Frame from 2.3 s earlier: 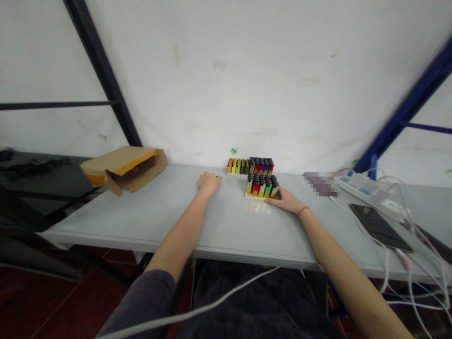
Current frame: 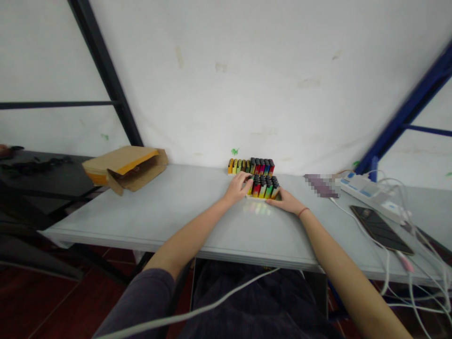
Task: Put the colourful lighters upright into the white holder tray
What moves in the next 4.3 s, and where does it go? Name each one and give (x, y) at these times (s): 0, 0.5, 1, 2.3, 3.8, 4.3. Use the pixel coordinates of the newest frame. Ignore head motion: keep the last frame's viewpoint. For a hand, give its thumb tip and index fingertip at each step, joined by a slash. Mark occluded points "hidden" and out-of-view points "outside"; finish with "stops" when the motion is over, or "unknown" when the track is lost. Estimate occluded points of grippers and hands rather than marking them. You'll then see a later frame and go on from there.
white holder tray with lighters: (263, 190) (263, 190) (263, 190) (262, 190) (286, 172) (285, 171)
green and yellow lighter: (249, 185) (251, 186) (251, 188) (250, 190) (276, 172) (275, 172)
left hand: (252, 180)/(252, 179) (253, 186)/(253, 182) (252, 185)/(252, 183) (247, 177)/(249, 177) (242, 188)/(242, 189) (241, 188)/(242, 189)
right hand: (266, 200)/(268, 190) (265, 201)/(268, 191) (266, 201)/(268, 191) (266, 201)/(270, 189) (287, 181)/(294, 179) (285, 180)/(295, 177)

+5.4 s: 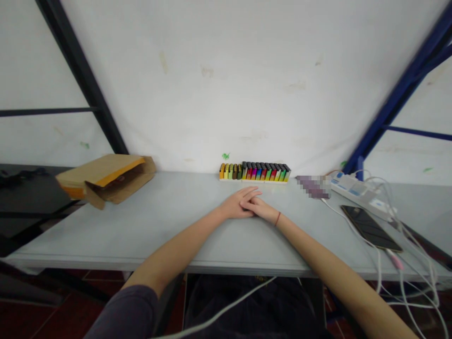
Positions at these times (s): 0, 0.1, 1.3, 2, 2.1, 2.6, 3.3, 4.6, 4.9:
white holder tray with lighters: (278, 174) (278, 174) (278, 174) (279, 176) (279, 177) (279, 195) (255, 201) stops
green and yellow lighter: (268, 174) (268, 174) (269, 174) (268, 175) (268, 175) (267, 193) (243, 202) (237, 199) (238, 199)
left hand: (254, 212)/(262, 194) (254, 210)/(262, 194) (254, 208)/(255, 201) (254, 207)/(255, 201) (254, 207)/(255, 201) (256, 208)/(254, 193) (249, 208)/(249, 191) (246, 206)/(246, 186) (245, 201)/(245, 183)

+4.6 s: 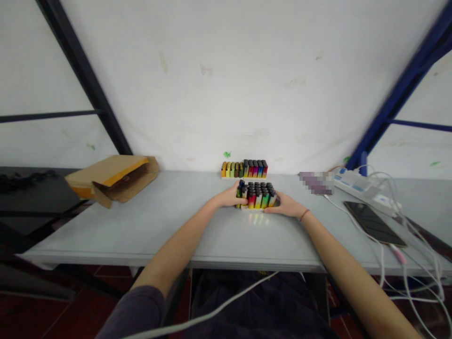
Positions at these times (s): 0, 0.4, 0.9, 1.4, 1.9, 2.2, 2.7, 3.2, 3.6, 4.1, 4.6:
green and yellow lighter: (239, 196) (240, 196) (237, 195) hidden hidden hidden (208, 181) (200, 182) (194, 182) (202, 171) hidden
bunch of blue, green, white and red lighters: (242, 190) (242, 189) (241, 190) (212, 179) (214, 174) stops
left hand: (248, 203)/(248, 184) (246, 198)/(246, 181) (249, 195)/(249, 187) (217, 178)/(211, 179) (217, 172)/(208, 172) (213, 169)/(205, 170) (212, 175)/(212, 173) (211, 178)/(210, 179) (194, 194)/(199, 191) (211, 186)/(207, 177) (216, 182)/(216, 176)

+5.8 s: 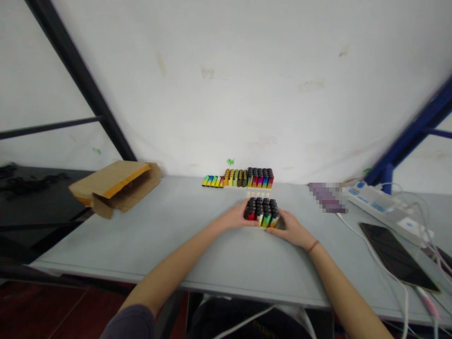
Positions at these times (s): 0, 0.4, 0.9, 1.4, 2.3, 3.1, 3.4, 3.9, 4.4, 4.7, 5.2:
bunch of red, blue and green lighters: (251, 209) (247, 206) (249, 204) (242, 198) (214, 196) (212, 198) (209, 197) (212, 195) stops
left hand: (260, 227)/(258, 202) (257, 221)/(252, 201) (254, 213)/(251, 197) (245, 200)/(238, 186) (223, 193)/(215, 186) (221, 206)/(226, 197) (218, 203)/(220, 195) (223, 199)/(223, 191) (222, 199)/(219, 190) (210, 205)/(210, 192) (212, 199)/(212, 189)

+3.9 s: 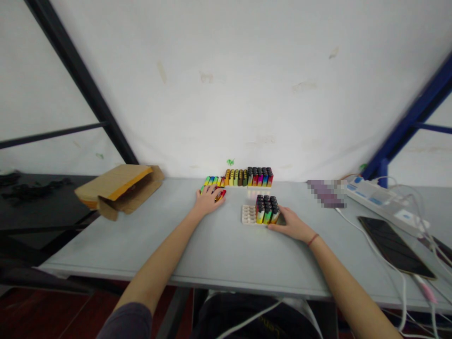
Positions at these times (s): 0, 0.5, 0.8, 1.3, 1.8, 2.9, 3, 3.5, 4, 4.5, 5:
left hand: (224, 198)/(224, 192) (223, 199)/(220, 190) (212, 205)/(211, 193) (214, 200)/(213, 189) (221, 200)/(221, 193) (218, 201)/(222, 194) (219, 200)/(222, 194) (218, 200)/(222, 194) (267, 224)/(263, 197) (262, 218)/(260, 204) (263, 215)/(259, 205)

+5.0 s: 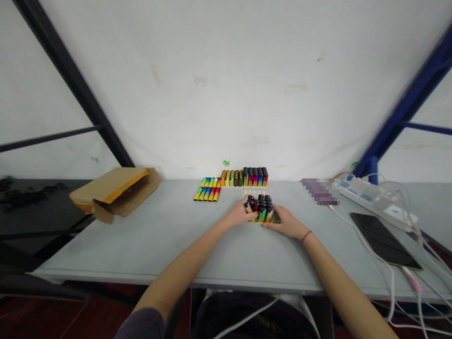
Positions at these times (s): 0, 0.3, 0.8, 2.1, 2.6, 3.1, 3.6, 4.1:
bunch of pink, red and white lighters: (251, 204) (248, 200) (208, 204) (205, 210) stops
left hand: (258, 214)/(255, 204) (255, 204)/(252, 199) (211, 206)/(206, 202) (221, 223)/(221, 206) (216, 222)/(218, 209) (215, 220)/(218, 204) (213, 220)/(215, 203) (217, 218)/(217, 196)

